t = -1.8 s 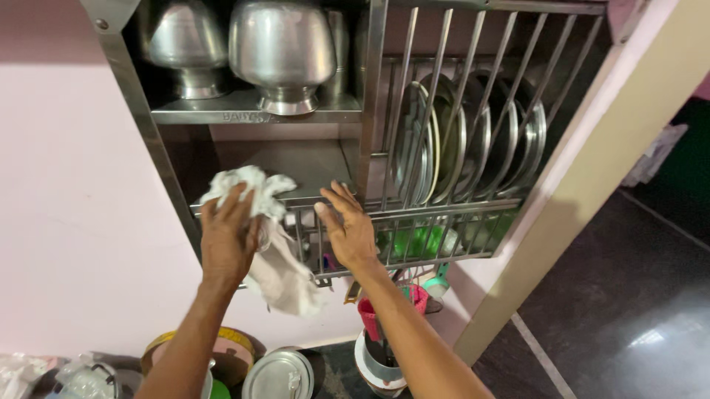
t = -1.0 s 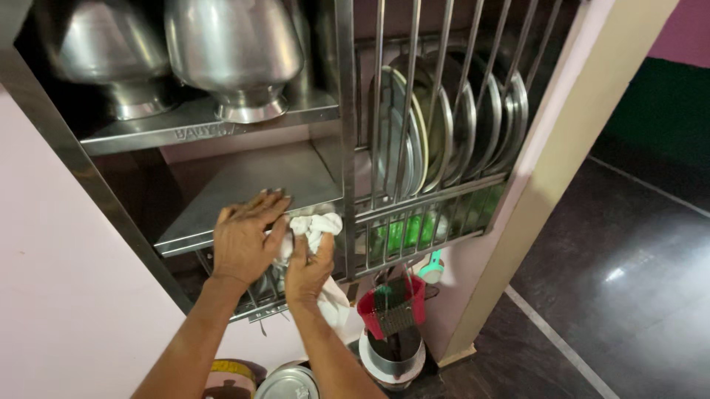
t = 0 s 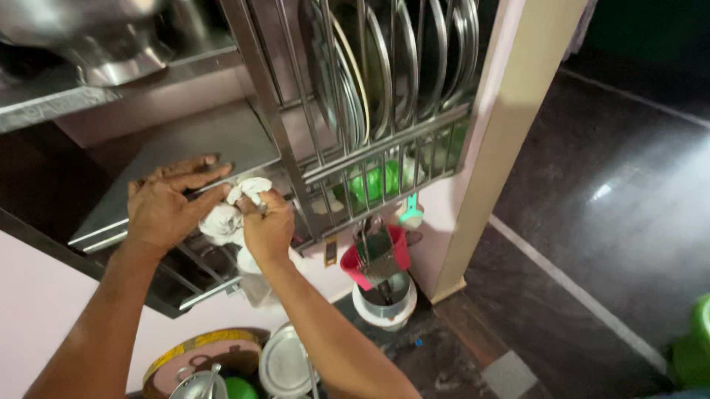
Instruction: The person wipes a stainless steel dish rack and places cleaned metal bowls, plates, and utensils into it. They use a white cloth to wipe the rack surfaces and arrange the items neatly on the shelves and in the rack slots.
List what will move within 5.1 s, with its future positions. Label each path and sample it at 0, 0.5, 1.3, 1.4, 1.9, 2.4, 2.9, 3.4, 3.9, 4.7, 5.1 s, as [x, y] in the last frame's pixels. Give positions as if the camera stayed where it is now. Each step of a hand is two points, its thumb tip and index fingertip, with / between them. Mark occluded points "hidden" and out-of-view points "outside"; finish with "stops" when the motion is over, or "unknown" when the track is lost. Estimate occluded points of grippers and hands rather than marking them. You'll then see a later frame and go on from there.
white cloth: [238, 216] [271, 251] [223, 230] [237, 251] [223, 233] [212, 245] [236, 288] [225, 285] [215, 269] [239, 291] [166, 263]
left hand: [229, 194]/[226, 172] [238, 187]/[235, 165] [219, 190]/[226, 173] [217, 190]/[226, 173] [217, 190]/[226, 175] [216, 195]/[218, 178] [218, 197]/[215, 178] [218, 197]/[213, 178] [220, 199]/[214, 177] [224, 196]/[217, 177] [156, 215]/[154, 200]
right hand: [244, 209]/[251, 203] [278, 236]/[285, 232] [232, 230]/[243, 216] [242, 241]/[252, 226] [237, 230]/[251, 227] [221, 245]/[232, 231] [242, 278]/[247, 271] [236, 270]/[236, 260] [230, 261]/[228, 250] [246, 279]/[251, 271] [159, 259]/[179, 234]

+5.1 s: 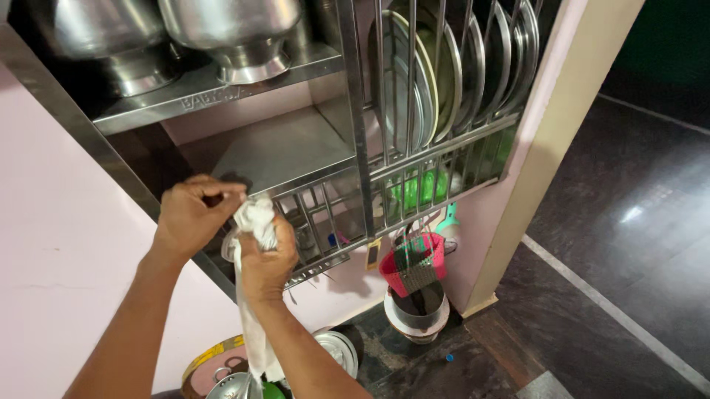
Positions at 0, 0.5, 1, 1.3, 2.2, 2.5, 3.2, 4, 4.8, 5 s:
white cloth: [253, 238] [268, 272] [267, 267] [257, 248] [261, 254] [275, 273] [245, 295] [329, 276] [300, 303] [339, 268]
left hand: [248, 196]/[247, 184] [239, 208]/[240, 190] [234, 202]/[236, 190] [235, 206]/[238, 194] [241, 202]/[242, 190] [245, 203]/[246, 192] [244, 204]/[248, 194] [280, 217]/[277, 181] [293, 220]/[282, 175] [293, 220]/[284, 173]
right hand: [247, 234]/[264, 214] [264, 256]/[275, 242] [262, 258]/[275, 250] [251, 242]/[261, 230] [258, 241]/[268, 228] [268, 277]/[276, 268] [245, 264]/[257, 256] [322, 259]/[329, 256] [325, 258]/[330, 254] [357, 248]/[358, 247]

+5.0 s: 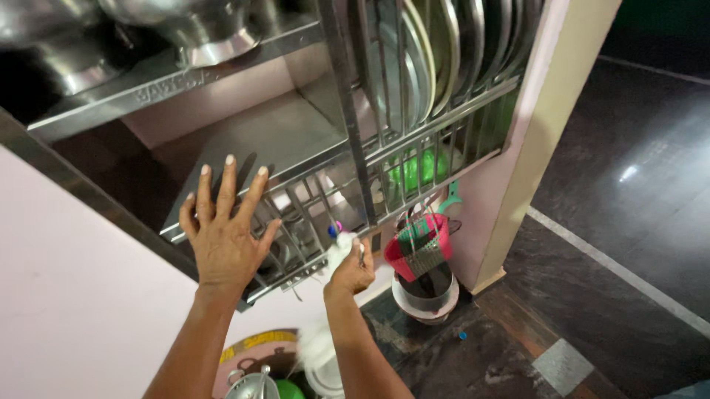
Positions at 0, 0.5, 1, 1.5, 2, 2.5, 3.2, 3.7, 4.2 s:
white cloth: [335, 266] [335, 273] [312, 289] [292, 287] [398, 251] [423, 232] [425, 227] [436, 228] [463, 215]
left hand: [279, 223]/[263, 173] [286, 226]/[271, 178] [285, 225]/[265, 180] [283, 225]/[262, 181] [374, 241]/[388, 218] [385, 222]/[407, 198] [385, 228]/[395, 210] [386, 235]/[396, 217] [427, 228]/[444, 206]
right hand: [352, 244]/[353, 242] [336, 258]/[338, 257] [320, 272]/[322, 270] [314, 281]/[308, 281] [362, 244]/[366, 237] [451, 202]/[452, 200] [399, 247]/[402, 238] [423, 235]/[421, 233] [452, 214]/[449, 210]

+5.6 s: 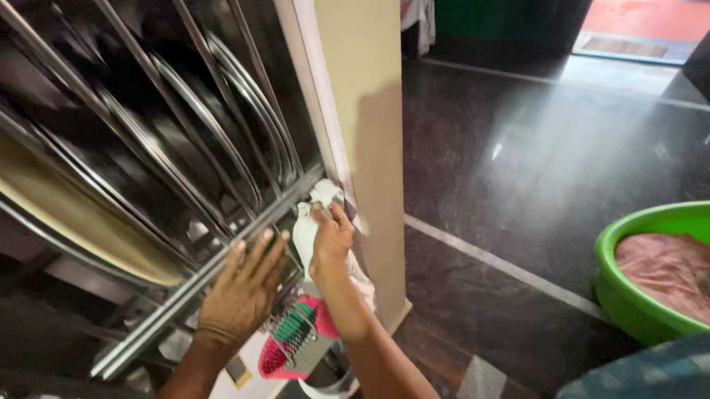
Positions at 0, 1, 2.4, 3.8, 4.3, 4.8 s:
white cloth: [314, 233] [295, 216] [302, 240] [310, 264] [264, 265] [266, 241]
left hand: [273, 283]/[284, 248] [257, 285]/[270, 246] [264, 274]/[270, 250] [235, 279]/[239, 242] [223, 290]/[241, 234] [247, 294]/[233, 233]
right hand: [319, 205]/[319, 197] [304, 202]/[311, 190] [296, 231]/[308, 216] [280, 245]/[290, 228] [265, 240]/[277, 220] [264, 244]/[274, 222]

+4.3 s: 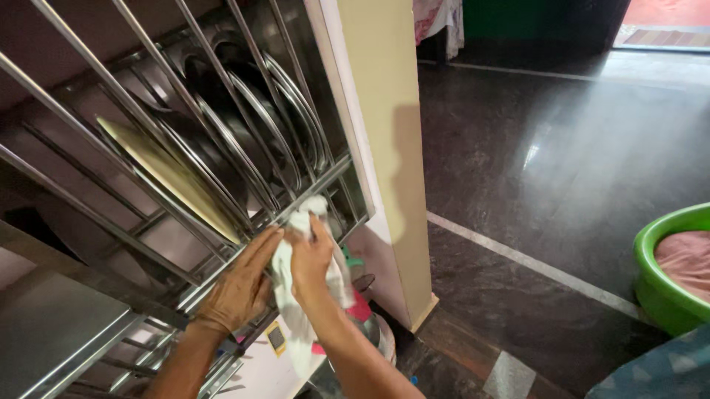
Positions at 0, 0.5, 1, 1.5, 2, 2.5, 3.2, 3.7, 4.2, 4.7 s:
white cloth: [295, 262] [298, 239] [290, 264] [323, 291] [297, 287] [313, 289] [291, 289] [300, 315] [264, 319] [298, 311]
left hand: [263, 280]/[279, 230] [285, 283]/[272, 228] [284, 284]/[268, 227] [271, 292]/[267, 243] [252, 309]/[251, 261] [248, 299]/[243, 249] [238, 290]/[238, 244] [237, 280]/[243, 245] [238, 291]/[237, 245] [227, 279]/[230, 241]
right hand: [296, 238]/[306, 220] [296, 241]/[305, 221] [301, 243]/[310, 221] [290, 269]/[301, 251] [300, 271]/[306, 255] [298, 289]/[307, 270] [283, 282]/[293, 265] [285, 301]/[293, 281] [270, 282]/[271, 271] [273, 300]/[279, 285]

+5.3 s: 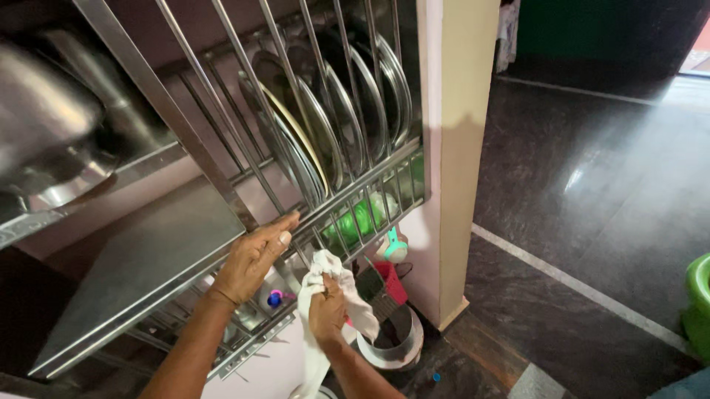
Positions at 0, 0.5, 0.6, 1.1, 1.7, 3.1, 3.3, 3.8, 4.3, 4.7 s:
white cloth: [324, 294] [309, 276] [301, 291] [297, 277] [282, 289] [276, 288] [274, 246] [239, 266] [179, 289] outside
left hand: [287, 237]/[294, 216] [274, 230]/[286, 217] [266, 227]/[281, 218] [231, 219]/[254, 216] [255, 225]/[264, 211] [281, 230]/[287, 222] [239, 226]/[242, 213] [137, 246]/[148, 238] [105, 260]/[124, 239] outside/[1, 318]
right hand: [314, 286]/[315, 267] [299, 278]/[296, 259] [308, 284]/[305, 268] [297, 282]/[291, 263] [294, 271]/[290, 253] [281, 275]/[277, 253] [244, 253]/[240, 228] [235, 260]/[236, 229] [179, 283]/[169, 263] outside

